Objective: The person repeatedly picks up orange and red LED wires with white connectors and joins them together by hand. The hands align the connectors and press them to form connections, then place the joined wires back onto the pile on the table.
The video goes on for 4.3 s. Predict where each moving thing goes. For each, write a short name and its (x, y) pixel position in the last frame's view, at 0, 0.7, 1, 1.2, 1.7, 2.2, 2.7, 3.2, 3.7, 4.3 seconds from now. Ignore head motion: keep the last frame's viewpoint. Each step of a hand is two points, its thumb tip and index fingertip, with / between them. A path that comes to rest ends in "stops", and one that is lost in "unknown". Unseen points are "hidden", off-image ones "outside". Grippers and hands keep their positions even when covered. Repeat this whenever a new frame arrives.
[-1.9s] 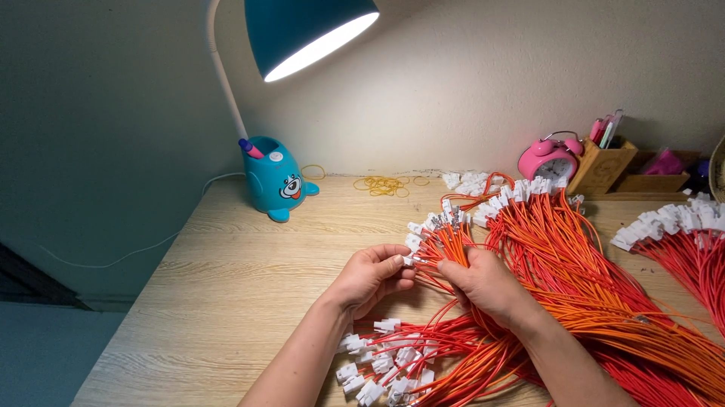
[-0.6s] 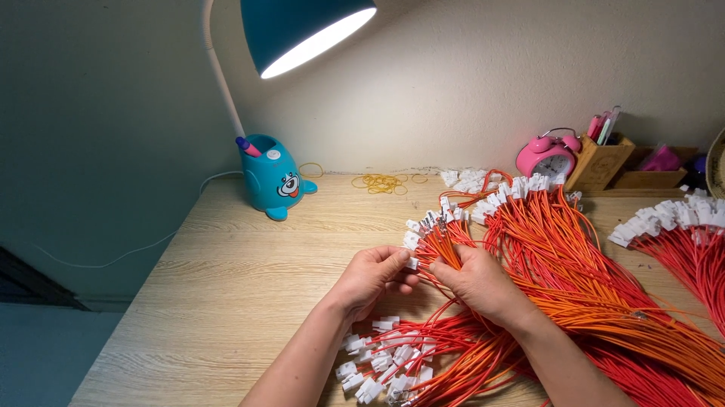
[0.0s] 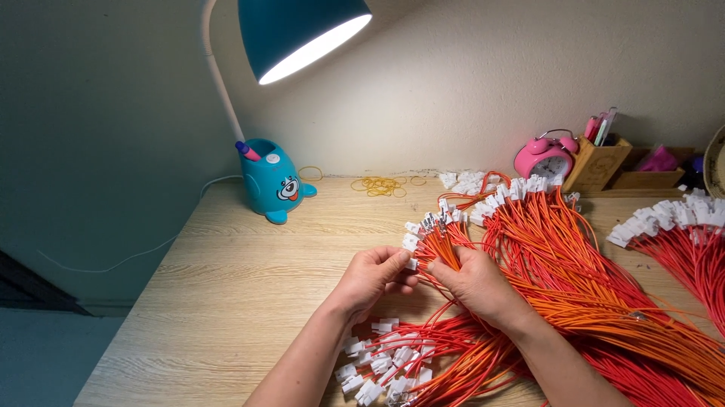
bundle of orange wires: (507, 294) (505, 293) (507, 292) (510, 292) (505, 292) (519, 296) (514, 292) (517, 295) (522, 294) (534, 298)
left hand: (409, 252)/(413, 258) (416, 255)/(418, 262) (406, 252)/(408, 253) (406, 258)/(409, 259) (404, 260)/(410, 251) (405, 258)/(404, 255) (401, 295)/(395, 287) (412, 348)/(403, 339) (405, 338)/(397, 331) (397, 318)/(401, 329)
right hand: (425, 257)/(425, 264) (427, 262)/(428, 271) (421, 258)/(423, 263) (422, 257)/(424, 262) (424, 275)/(430, 271) (428, 270)/(427, 268) (419, 271)/(423, 280) (422, 273)/(430, 283) (431, 264)/(437, 278) (446, 253)/(446, 265)

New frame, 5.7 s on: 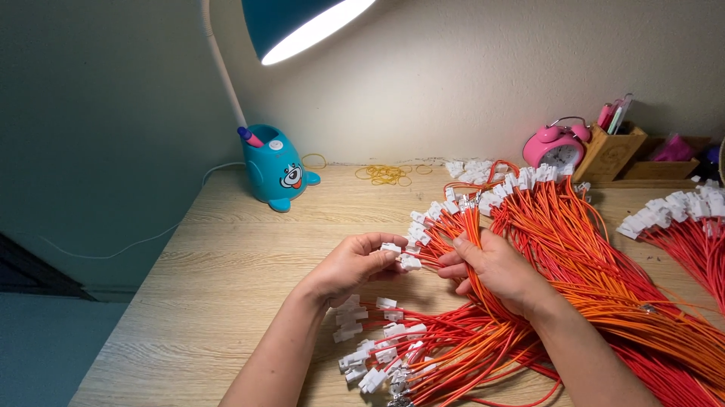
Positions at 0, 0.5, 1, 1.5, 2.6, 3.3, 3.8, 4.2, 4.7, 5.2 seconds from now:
bundle of orange wires: (530, 296) (530, 297) (530, 295) (528, 293) (525, 287) (531, 287) (530, 287) stops
red wire with white connector: (391, 249) (388, 249) (393, 245) (399, 242) (416, 242) hidden hidden hidden hidden hidden
red wire with white connector: hidden hidden (402, 296) (402, 296) (402, 296) (403, 282) (405, 270) (402, 261) (401, 258) (389, 288)
left hand: (395, 257)/(404, 244) (389, 256)/(399, 240) (404, 250)/(406, 234) (397, 244)/(399, 227) (421, 246)/(417, 226) (423, 299)/(409, 280) (416, 273)/(424, 277) (414, 264)/(422, 256) (420, 238)/(420, 229) (419, 237)/(425, 228)
right hand: (455, 237)/(456, 247) (446, 245)/(447, 253) (448, 245)/(449, 256) (436, 251)/(445, 264) (439, 238)/(448, 252) (443, 242)/(446, 245) (440, 240)/(445, 240) (433, 259)/(433, 251) (426, 267)/(425, 260) (432, 245)/(441, 259)

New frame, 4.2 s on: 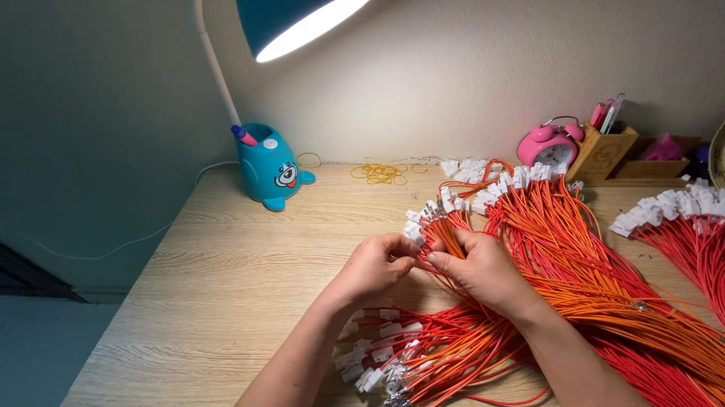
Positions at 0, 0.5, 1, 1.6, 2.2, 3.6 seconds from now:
red wire with white connector: (399, 260) (398, 256) (386, 286) stops
left hand: (410, 262)/(419, 255) (416, 237)/(416, 227) (415, 236)/(421, 227) (420, 231)/(420, 236) (407, 238)/(414, 227) (417, 236)/(422, 229)
right hand: (429, 257)/(430, 250) (422, 265)/(421, 259) (429, 243)/(437, 257) (429, 242)/(439, 255) (435, 245)/(448, 260) (437, 242)/(444, 257)

